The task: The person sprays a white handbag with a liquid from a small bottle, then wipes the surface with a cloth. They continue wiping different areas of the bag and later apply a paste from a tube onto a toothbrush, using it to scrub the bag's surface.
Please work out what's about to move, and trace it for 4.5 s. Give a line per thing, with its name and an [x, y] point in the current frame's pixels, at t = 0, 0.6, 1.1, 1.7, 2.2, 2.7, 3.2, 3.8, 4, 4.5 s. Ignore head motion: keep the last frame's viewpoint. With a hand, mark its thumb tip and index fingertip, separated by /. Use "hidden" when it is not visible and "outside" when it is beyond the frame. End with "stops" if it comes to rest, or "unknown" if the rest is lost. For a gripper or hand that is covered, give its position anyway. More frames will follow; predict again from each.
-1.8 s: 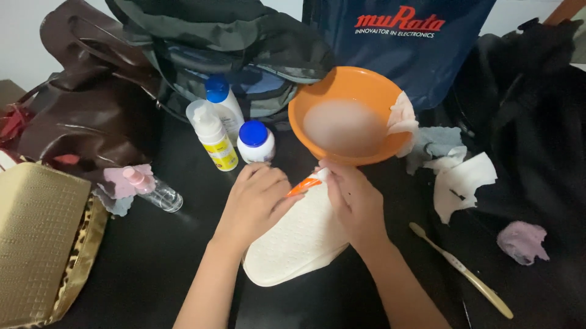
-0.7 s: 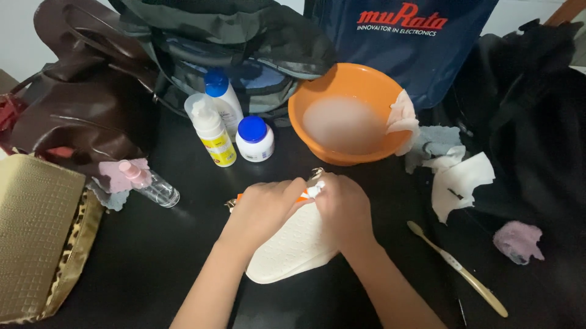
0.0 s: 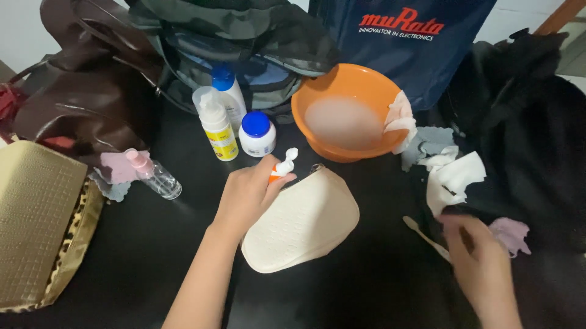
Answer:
orange paste tube with white cap: [275, 175] [268, 173] [266, 167] [268, 167] [266, 165] [274, 171] [268, 166] [307, 186] [316, 185] [312, 188]
cream toothbrush: [441, 250] [435, 244] [337, 169] [334, 174] [339, 168] [353, 165] [342, 171] [357, 168] [364, 171] [345, 191]
left hand: [291, 179]/[277, 172] [284, 174]/[274, 163] [280, 169]/[266, 165] [280, 169]/[268, 163] [279, 169]/[267, 161] [286, 177]/[273, 176] [281, 170]/[269, 166] [317, 191]/[307, 186] [323, 196]/[308, 194] [321, 199]/[308, 187]
right hand: [446, 227]/[438, 218] [436, 252]/[432, 243] [341, 183]/[338, 172] [337, 192]/[328, 180] [342, 188]/[336, 175] [362, 183]/[354, 171] [351, 193]/[341, 181] [326, 196]/[332, 168] [328, 191]/[333, 182] [337, 201]/[331, 192]

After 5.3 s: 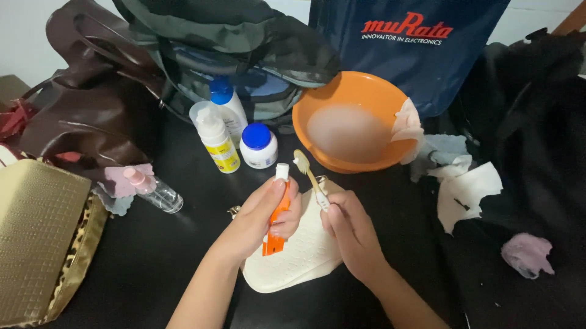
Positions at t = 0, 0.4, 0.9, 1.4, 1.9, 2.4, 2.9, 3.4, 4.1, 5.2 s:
orange paste tube with white cap: [278, 212] [216, 180] [197, 161] [183, 171] stops
cream toothbrush: [321, 198] [346, 185] [372, 154] [383, 158] [379, 161] [383, 158] [387, 150] [387, 154] [384, 158] [358, 276]
left hand: [286, 181]/[288, 213] [202, 164]/[233, 164] [221, 178]/[173, 152] [230, 177]/[182, 152] [237, 173]/[188, 146] [236, 173]/[188, 145] [234, 182]/[194, 161] [230, 243]/[221, 218] [245, 227]/[254, 220] [244, 236]/[256, 230]
right hand: [329, 206]/[325, 220] [352, 197]/[344, 197] [378, 182]/[378, 164] [393, 170]/[400, 162] [380, 166]/[378, 155] [391, 168]/[396, 168] [389, 172]/[398, 162] [391, 174]/[391, 159] [398, 180]/[393, 164] [365, 305]/[362, 291]

